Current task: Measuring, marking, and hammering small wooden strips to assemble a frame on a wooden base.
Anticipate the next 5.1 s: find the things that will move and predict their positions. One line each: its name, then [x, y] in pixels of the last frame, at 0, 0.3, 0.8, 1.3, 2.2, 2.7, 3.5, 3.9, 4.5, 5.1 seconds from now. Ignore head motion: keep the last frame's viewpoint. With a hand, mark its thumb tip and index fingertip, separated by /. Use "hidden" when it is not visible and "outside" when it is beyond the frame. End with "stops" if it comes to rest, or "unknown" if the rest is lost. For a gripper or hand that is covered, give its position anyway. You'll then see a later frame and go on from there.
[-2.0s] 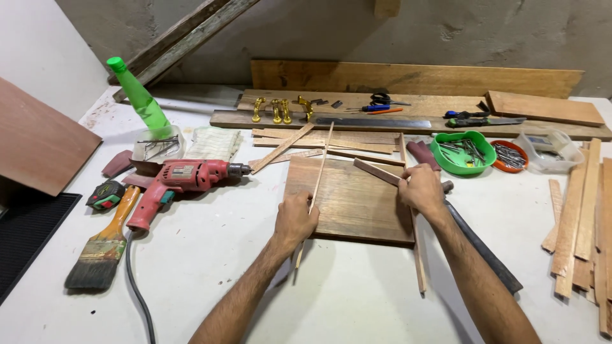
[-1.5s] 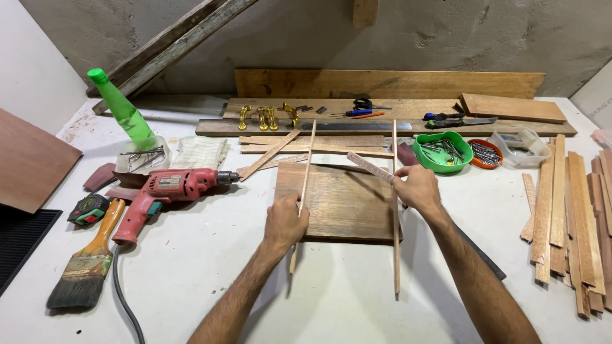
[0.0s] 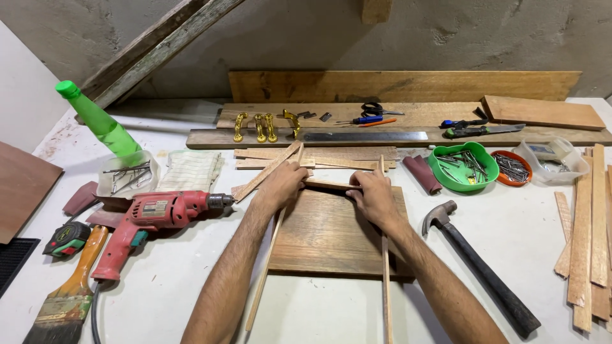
long thin wooden strip: [275, 232] [275, 231] [272, 231] [277, 232] [275, 232] [270, 233] [275, 229] [277, 218] [275, 221] [275, 213]
long thin wooden strip: [385, 247] [385, 247] [380, 255] [385, 256] [385, 246] [379, 245] [383, 249] [386, 239] [379, 252] [378, 260]
short wooden strip: [337, 185] [336, 184] [338, 186] [334, 185] [337, 187] [336, 187] [332, 185] [334, 175] [329, 179] [323, 220]
short wooden strip: hidden hidden [340, 196] [333, 199] [339, 182] [337, 182] [337, 181] [337, 168] stops
left hand: [304, 183]/[305, 177] [298, 182]/[305, 176] [296, 187]/[302, 179] [294, 190]/[302, 170] [292, 180]/[297, 176] [292, 181]/[295, 170] [290, 191]/[287, 159] [294, 180]/[290, 161] [284, 205]/[280, 196] [283, 212]/[281, 204]
right hand: [347, 193]/[352, 186] [355, 188]/[357, 184] [374, 189]/[373, 186] [370, 195]/[371, 186] [373, 198]/[375, 186] [373, 195]/[377, 187] [375, 194]/[376, 184] [373, 182]/[372, 174] [365, 182]/[363, 179] [362, 226]/[362, 220]

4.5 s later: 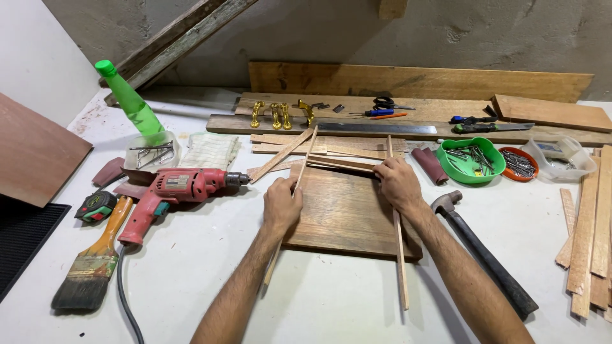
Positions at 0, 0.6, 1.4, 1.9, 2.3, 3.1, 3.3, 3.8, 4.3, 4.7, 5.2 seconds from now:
long thin wooden strip: [291, 203] [292, 196] [302, 196] [301, 198] [302, 196] [301, 197] [300, 197] [300, 198] [303, 195] [313, 186] [312, 186]
long thin wooden strip: [397, 218] [396, 211] [396, 210] [396, 212] [398, 210] [397, 212] [396, 215] [396, 215] [397, 205] [404, 192] [405, 193]
short wooden strip: [344, 166] [337, 204] [349, 207] [347, 209] [348, 206] [348, 208] [348, 209] [347, 207] [349, 201] [358, 190] [359, 192]
left hand: [300, 188]/[297, 180] [299, 194]/[298, 187] [303, 202]/[306, 195] [301, 205]/[298, 180] [304, 200]/[299, 191] [302, 196]/[301, 191] [302, 197]/[301, 193] [301, 197]/[300, 192] [304, 195]/[305, 189] [315, 187]/[315, 181] [312, 188]/[315, 187]
right hand: [379, 171]/[377, 168] [374, 211]/[374, 207] [388, 219]/[390, 208] [390, 217]/[391, 211] [389, 215]/[393, 211] [391, 217]/[395, 214] [392, 216]/[393, 214] [388, 216]/[390, 213] [389, 210]/[391, 204] [400, 190]/[401, 186] [401, 195]/[400, 191]

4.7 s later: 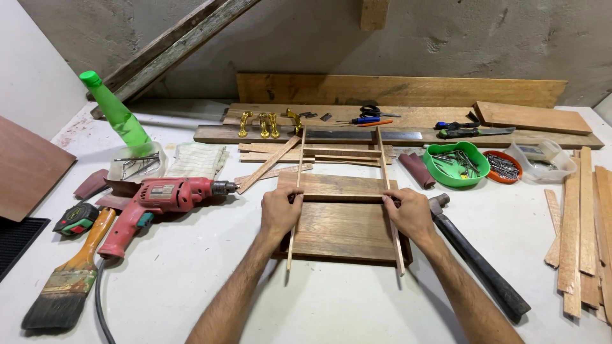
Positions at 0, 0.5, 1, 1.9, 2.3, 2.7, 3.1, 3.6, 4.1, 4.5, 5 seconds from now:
flat light wooden slat: [268, 164] [268, 164] [268, 164] [268, 164] [268, 164] [268, 164] [268, 164] [268, 164] [271, 163] [268, 157] [305, 192]
left hand: [301, 195]/[301, 190] [298, 197]/[301, 196] [294, 200]/[295, 203] [296, 195]/[302, 195] [300, 194]/[301, 193] [299, 196]/[303, 195] [296, 196]/[303, 196] [288, 185]/[288, 178] [267, 180]/[263, 170] [261, 174]/[258, 171] [308, 208]/[302, 198]
right hand: [384, 196]/[386, 192] [386, 201]/[385, 198] [386, 204]/[385, 202] [386, 207]/[385, 206] [386, 209]/[385, 206] [388, 210]/[386, 207] [389, 203]/[396, 196] [391, 194]/[391, 189] [316, 184]/[317, 182] [313, 173]/[312, 171] [312, 176]/[310, 178]

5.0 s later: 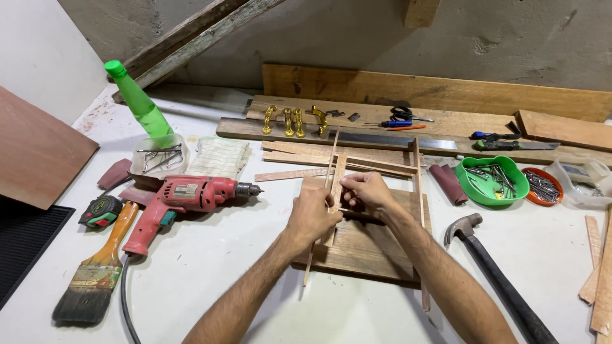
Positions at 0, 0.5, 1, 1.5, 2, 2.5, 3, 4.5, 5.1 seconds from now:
short wooden strip: [371, 216] [371, 216] [371, 216] [371, 216] [372, 218] [367, 225] [372, 250] stops
left hand: [336, 216]/[330, 205] [331, 213]/[325, 205] [332, 215]/[334, 204] [329, 249]/[333, 210] [326, 248]/[331, 211] [322, 251]/[330, 211] [323, 250]/[331, 210] [321, 237]/[331, 207] [323, 242]/[328, 217]
right hand: [341, 181]/[338, 182] [338, 182]/[336, 183] [340, 181]/[338, 185] [337, 180]/[336, 186] [342, 188]/[342, 190] [351, 223]/[350, 216] [351, 249]/[348, 241] stops

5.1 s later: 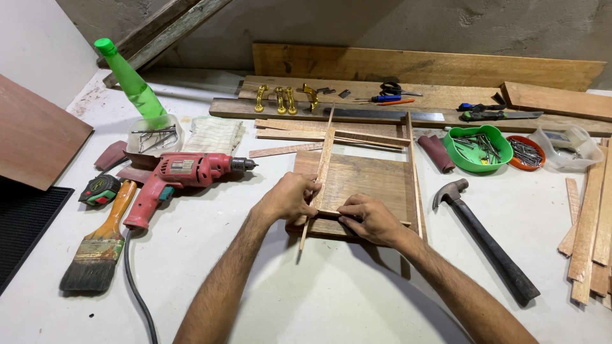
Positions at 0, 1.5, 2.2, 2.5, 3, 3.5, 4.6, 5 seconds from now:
long thin wooden strip: [318, 177] [318, 189] [315, 197] [316, 190] [320, 185] [318, 182] [318, 180] [321, 186]
left hand: [315, 215]/[320, 191] [333, 151]/[327, 145] [337, 145]/[325, 138] [334, 146]/[325, 140] [338, 145]/[330, 137] [332, 139]/[324, 137] [334, 150]/[324, 143] [333, 149]/[325, 144]
right hand: [342, 221]/[339, 213] [351, 145]/[350, 136] [335, 143]/[328, 133] [335, 137]/[333, 130] [339, 135]/[335, 128] [345, 143]/[342, 121] [348, 142]/[347, 127] [340, 138]/[335, 132]

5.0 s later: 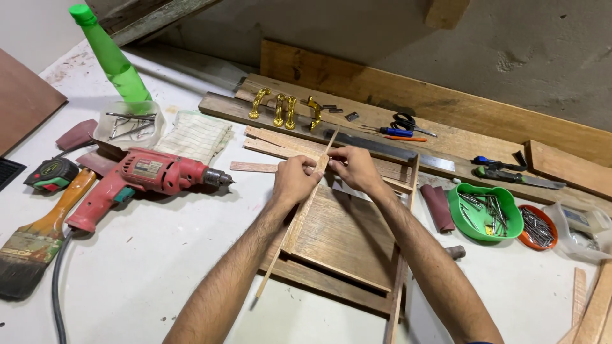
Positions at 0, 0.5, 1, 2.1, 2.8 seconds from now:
orange pencil: [405, 139] [405, 139] [405, 139] [351, 154] [337, 157]
left hand: [320, 174]/[313, 165] [321, 177]/[314, 168] [339, 160]/[336, 148] [328, 161]/[319, 149] [328, 170]/[324, 165]
right hand: [330, 163]/[327, 154] [330, 164]/[328, 156] [353, 153]/[350, 142] [343, 156]/[345, 152] [328, 160]/[330, 154]

